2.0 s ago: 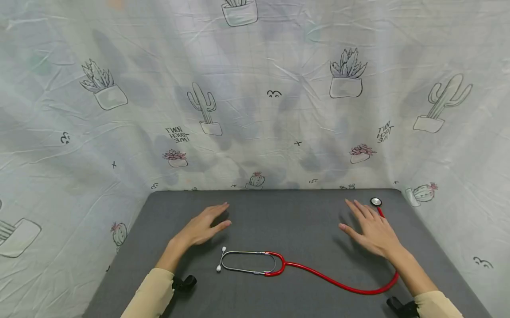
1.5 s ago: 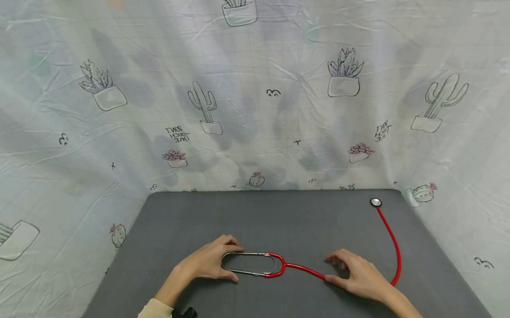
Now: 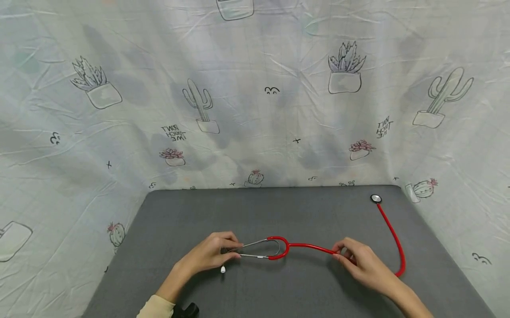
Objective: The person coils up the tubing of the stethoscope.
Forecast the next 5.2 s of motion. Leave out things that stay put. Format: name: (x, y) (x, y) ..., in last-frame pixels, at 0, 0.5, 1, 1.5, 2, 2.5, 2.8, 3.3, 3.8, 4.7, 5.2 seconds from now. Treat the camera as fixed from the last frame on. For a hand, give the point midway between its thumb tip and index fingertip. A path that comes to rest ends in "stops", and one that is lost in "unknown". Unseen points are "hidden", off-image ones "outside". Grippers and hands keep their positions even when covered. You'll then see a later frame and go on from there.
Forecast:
red stethoscope: (288, 245) (288, 236) (295, 234) (319, 246) (303, 214) (286, 188) (282, 189) (266, 184) (280, 213) (312, 245) (301, 218)
left hand: (239, 256) (242, 247) (255, 248) (269, 257) (261, 235) (253, 215) (250, 216) (238, 211) (246, 232) (264, 258) (254, 240)
right hand: (332, 259) (316, 274) (288, 260) (276, 224) (275, 214) (267, 228) (267, 233) (280, 239) (285, 230) (294, 204) (292, 218)

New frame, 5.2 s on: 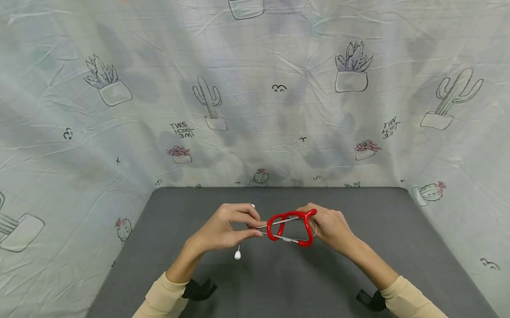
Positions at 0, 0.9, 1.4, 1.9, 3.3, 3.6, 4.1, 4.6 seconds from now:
red stethoscope: (307, 217) (281, 177) (281, 183) (288, 217) (297, 187) (290, 179) (275, 172) (277, 187)
left hand: (259, 237) (248, 206) (246, 210) (252, 235) (257, 215) (255, 208) (245, 200) (245, 212)
right hand: (298, 217) (281, 233) (289, 230) (293, 236) (285, 222) (281, 228) (284, 233) (294, 240)

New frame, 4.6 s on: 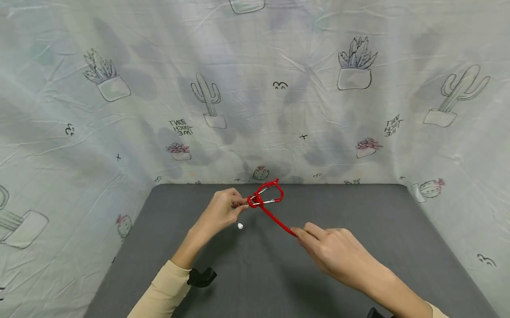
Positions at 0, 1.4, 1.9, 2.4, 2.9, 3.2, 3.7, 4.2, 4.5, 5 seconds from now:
red stethoscope: (277, 185) (311, 215) (290, 175) (286, 178) (291, 197) (290, 201) (288, 205) (289, 205) (291, 201) (293, 201)
left hand: (245, 210) (261, 234) (255, 206) (253, 207) (258, 220) (260, 224) (261, 228) (262, 229) (263, 226) (266, 226)
right hand: (294, 239) (285, 219) (275, 228) (283, 234) (284, 230) (290, 218) stops

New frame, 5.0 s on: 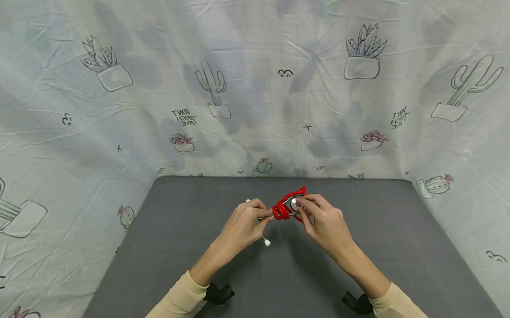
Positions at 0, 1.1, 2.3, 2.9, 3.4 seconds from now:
red stethoscope: (298, 194) (301, 189) (296, 202) (293, 235) (292, 233)
left hand: (271, 220) (274, 217) (263, 228) (261, 250) (258, 244)
right hand: (295, 209) (300, 198) (296, 208) (290, 238) (289, 237)

